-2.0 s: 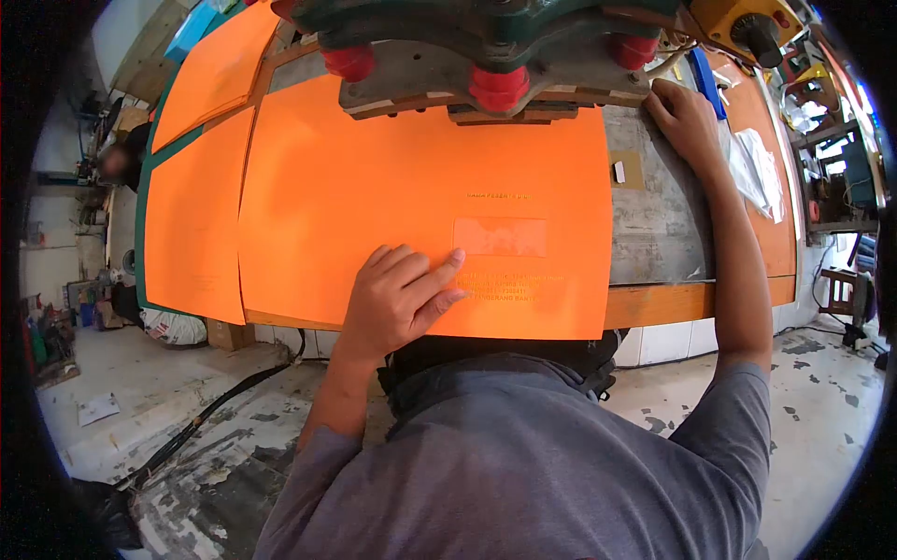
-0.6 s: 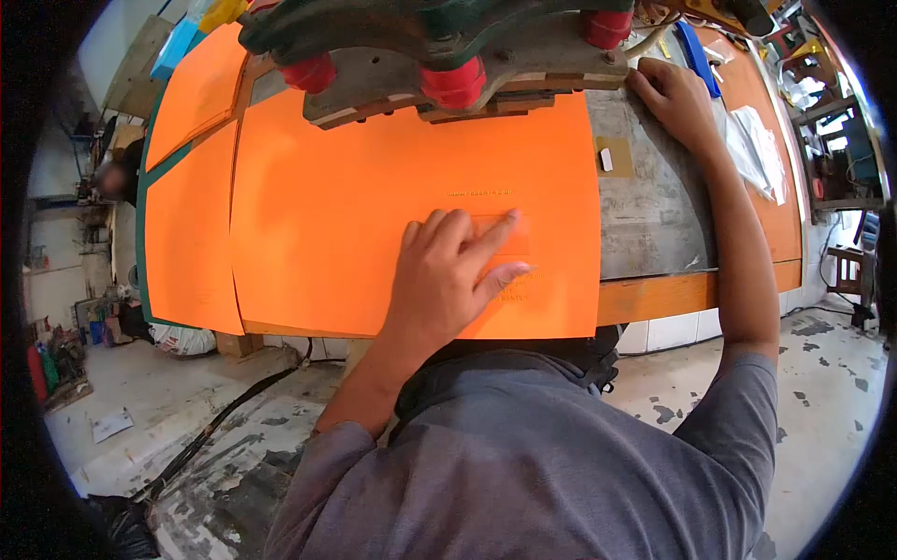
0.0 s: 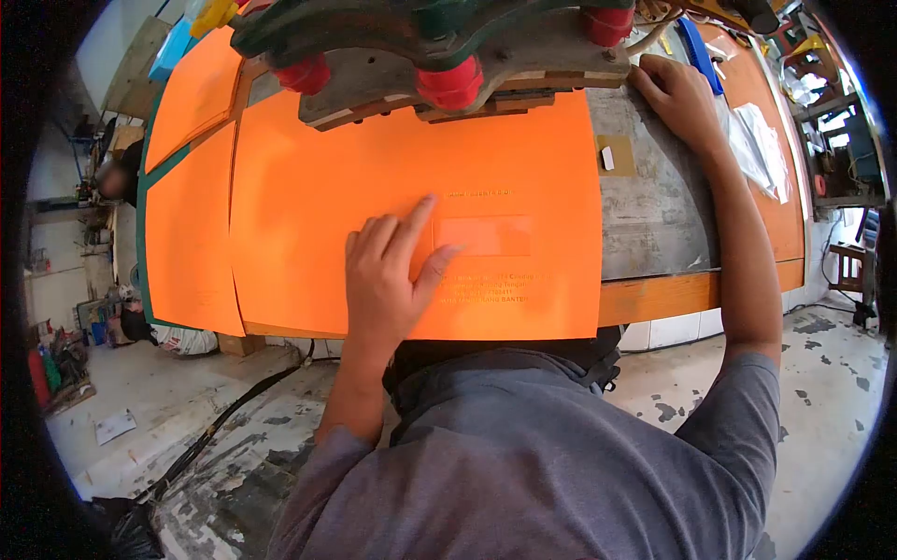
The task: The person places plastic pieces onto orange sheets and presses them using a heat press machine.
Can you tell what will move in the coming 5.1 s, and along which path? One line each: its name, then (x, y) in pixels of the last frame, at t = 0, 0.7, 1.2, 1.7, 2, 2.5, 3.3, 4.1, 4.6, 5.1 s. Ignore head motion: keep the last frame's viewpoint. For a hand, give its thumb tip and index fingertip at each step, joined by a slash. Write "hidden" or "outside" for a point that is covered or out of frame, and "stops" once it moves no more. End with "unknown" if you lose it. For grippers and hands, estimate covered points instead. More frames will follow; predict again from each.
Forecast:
orange sheet with clear plastic window: (404, 213) (404, 213) (402, 188) (325, 203) (208, 183) (201, 176) (188, 115) (195, 82) (195, 82) (188, 90)
left hand: (458, 250)/(429, 197) (331, 227)/(320, 220) (250, 200)/(219, 214) (160, 211)/(164, 220) (90, 226)/(95, 230) (199, 232)/(197, 219) (207, 131)/(191, 130) (211, 97)/(197, 95) (212, 95)/(199, 94) (211, 96)/(183, 101)
right hand: (629, 69)/(647, 81) (633, 71)/(653, 86) (628, 66)/(651, 81) (633, 71)/(654, 87) (633, 69)/(653, 84) (635, 68)/(648, 76) (648, 82)/(660, 84) (643, 82)/(655, 77) (641, 81)/(654, 78) (633, 69)/(648, 85)

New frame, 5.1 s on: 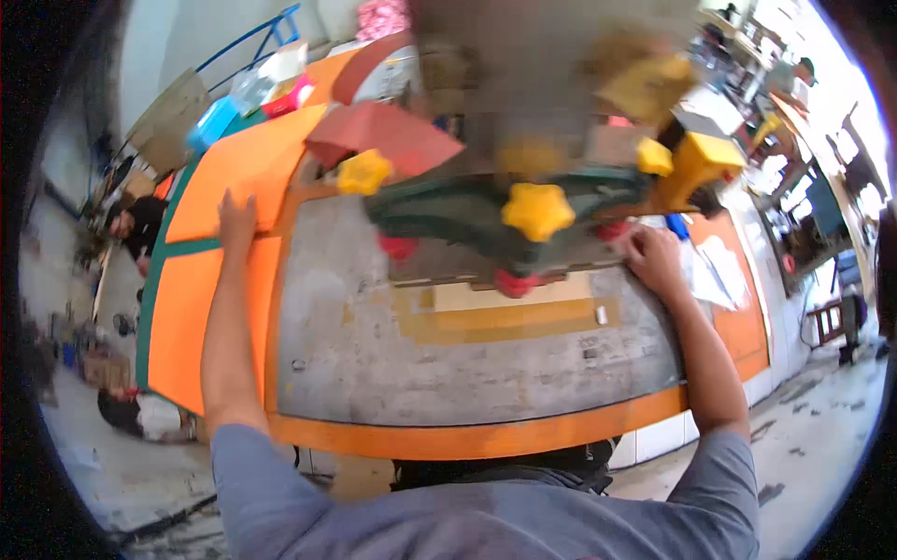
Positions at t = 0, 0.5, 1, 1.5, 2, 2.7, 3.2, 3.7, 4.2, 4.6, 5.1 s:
orange sheet with gold lettering: (196, 322) (196, 322) (208, 326) (208, 341) (228, 322) (385, 369) (410, 370) (399, 355) (434, 353) (431, 328) (455, 319)
left hand: (253, 198)/(225, 191) (270, 304)/(242, 291) (238, 318)/(234, 328) (236, 321)/(229, 331) (248, 313)/(239, 318) (492, 356)/(489, 339) (405, 386)/(389, 338) (417, 355)/(396, 306) (445, 345)/(431, 297) (437, 311)/(427, 271) (441, 287)/(432, 265)

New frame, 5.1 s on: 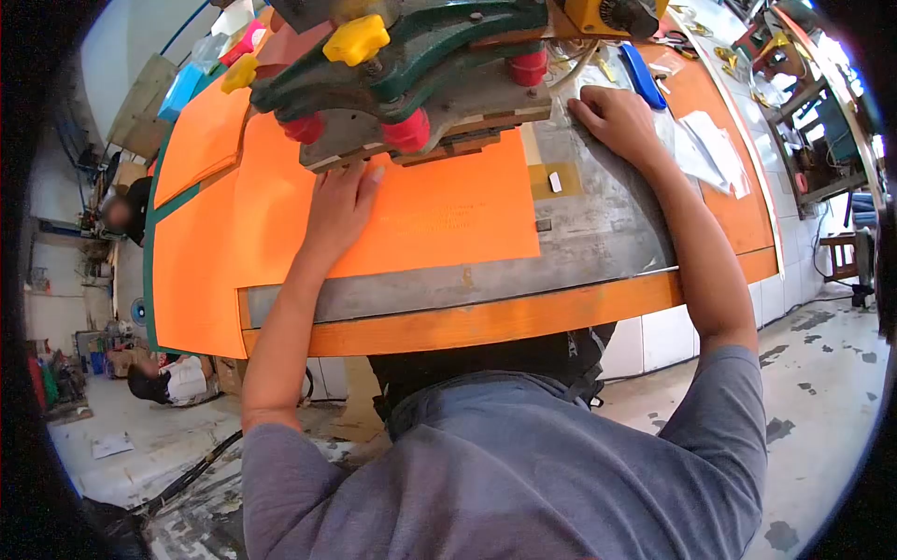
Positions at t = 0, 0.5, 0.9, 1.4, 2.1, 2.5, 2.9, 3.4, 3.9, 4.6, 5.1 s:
orange sheet with gold lettering: (378, 196) (365, 179) (371, 180) (373, 181) (378, 180) (370, 179) (353, 185) (382, 181) stops
left hand: (375, 171)/(370, 153) (371, 165)/(369, 151) (368, 169)/(367, 155) (375, 167)/(375, 154) (381, 170)/(377, 167) (387, 158)/(379, 147) (386, 157)/(380, 153) (382, 164)/(377, 153) (357, 159)/(347, 169) (359, 161)/(357, 155) (380, 234)/(370, 194)

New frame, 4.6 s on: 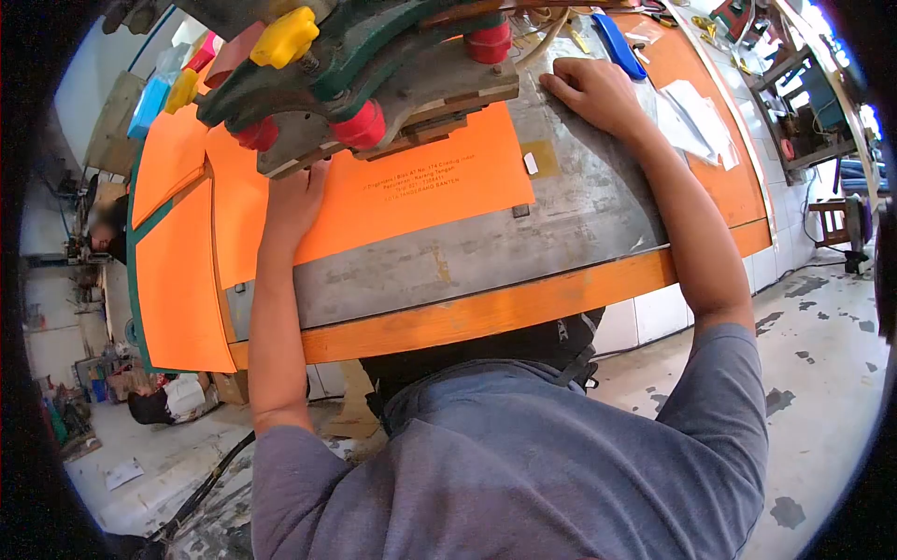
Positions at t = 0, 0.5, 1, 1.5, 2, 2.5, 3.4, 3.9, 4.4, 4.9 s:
left hand: (324, 159)/(322, 152) (349, 235)/(335, 194) (334, 240)/(325, 207) (336, 242)/(330, 214) (371, 265)/(362, 226) (381, 269)/(374, 227) (521, 263)/(525, 195) (521, 264)/(524, 191) (379, 278)/(353, 227) (383, 274)/(360, 223)
right hand: (544, 79)/(565, 86) (544, 80)/(565, 86) (499, 137)/(540, 127) (506, 154)/(547, 132) (512, 143)/(554, 126) (514, 141)/(553, 127) (530, 123)/(564, 119) (531, 121)/(556, 117) (528, 116)/(555, 117) (524, 115)/(553, 114)

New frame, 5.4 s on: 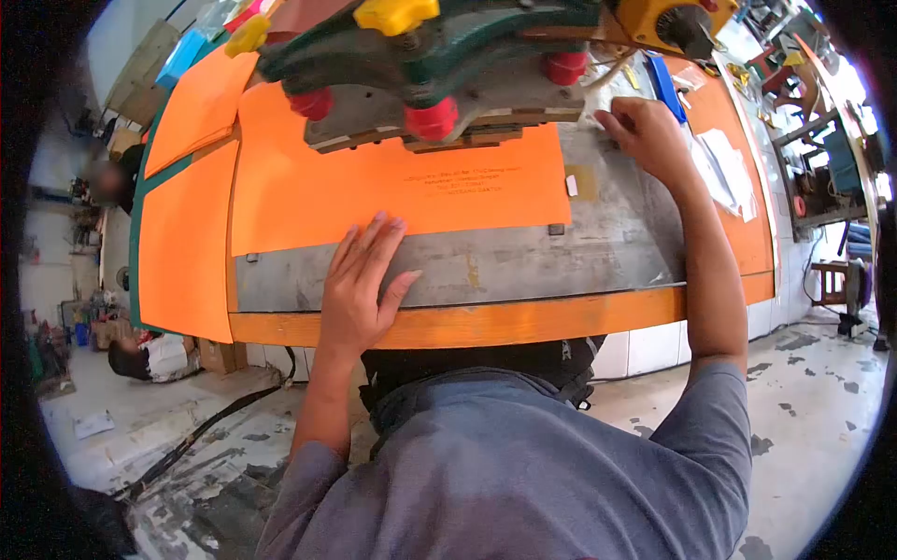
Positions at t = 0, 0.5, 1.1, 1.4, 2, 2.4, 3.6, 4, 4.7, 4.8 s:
clear plastic piece: hidden hidden hidden hidden hidden hidden hidden (721, 173) (730, 189) (738, 192)
left hand: (414, 271)/(402, 222) (411, 276)/(400, 233) (399, 295)/(391, 257) (364, 317)/(368, 310) (378, 335)/(376, 324) (382, 328)/(381, 319) (384, 315)/(385, 314) (387, 305)/(388, 308) (389, 299)/(393, 301) (389, 298)/(392, 300)
right hand: (599, 115)/(623, 129) (597, 129)/(621, 141) (547, 288)/(579, 310) (478, 339)/(515, 353) (472, 341)/(503, 354) (468, 360)/(506, 360) (638, 203)/(656, 211) (707, 180)/(714, 185) (735, 185)/(732, 190) (743, 192)/(735, 200)

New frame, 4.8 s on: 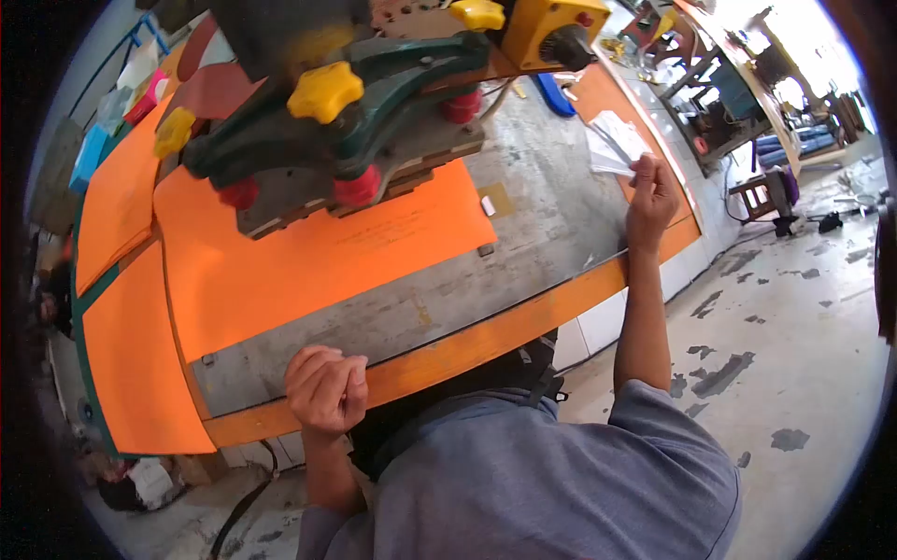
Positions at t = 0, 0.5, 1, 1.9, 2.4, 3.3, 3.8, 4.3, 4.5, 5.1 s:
clear plastic piece: (639, 161) (537, 228) (386, 283) (386, 250) (374, 222) (384, 215) (382, 214) (380, 212) (379, 212) (367, 215)
left hand: (358, 360)/(361, 361) (357, 354)/(354, 349) (365, 361)/(339, 309) (382, 327)/(357, 274) (363, 282)/(346, 234) (363, 275)/(348, 234) (358, 270)/(340, 229) (356, 269)/(332, 228) (360, 270)/(333, 223) (346, 271)/(318, 237)
right hand: (644, 159)/(638, 168) (543, 225)/(545, 218) (430, 283)/(426, 275) (444, 279)/(430, 244) (416, 263)/(418, 213) (414, 260)/(423, 212) (411, 259)/(424, 220) (414, 259)/(420, 211) (413, 258)/(420, 209) (412, 261)/(415, 205)

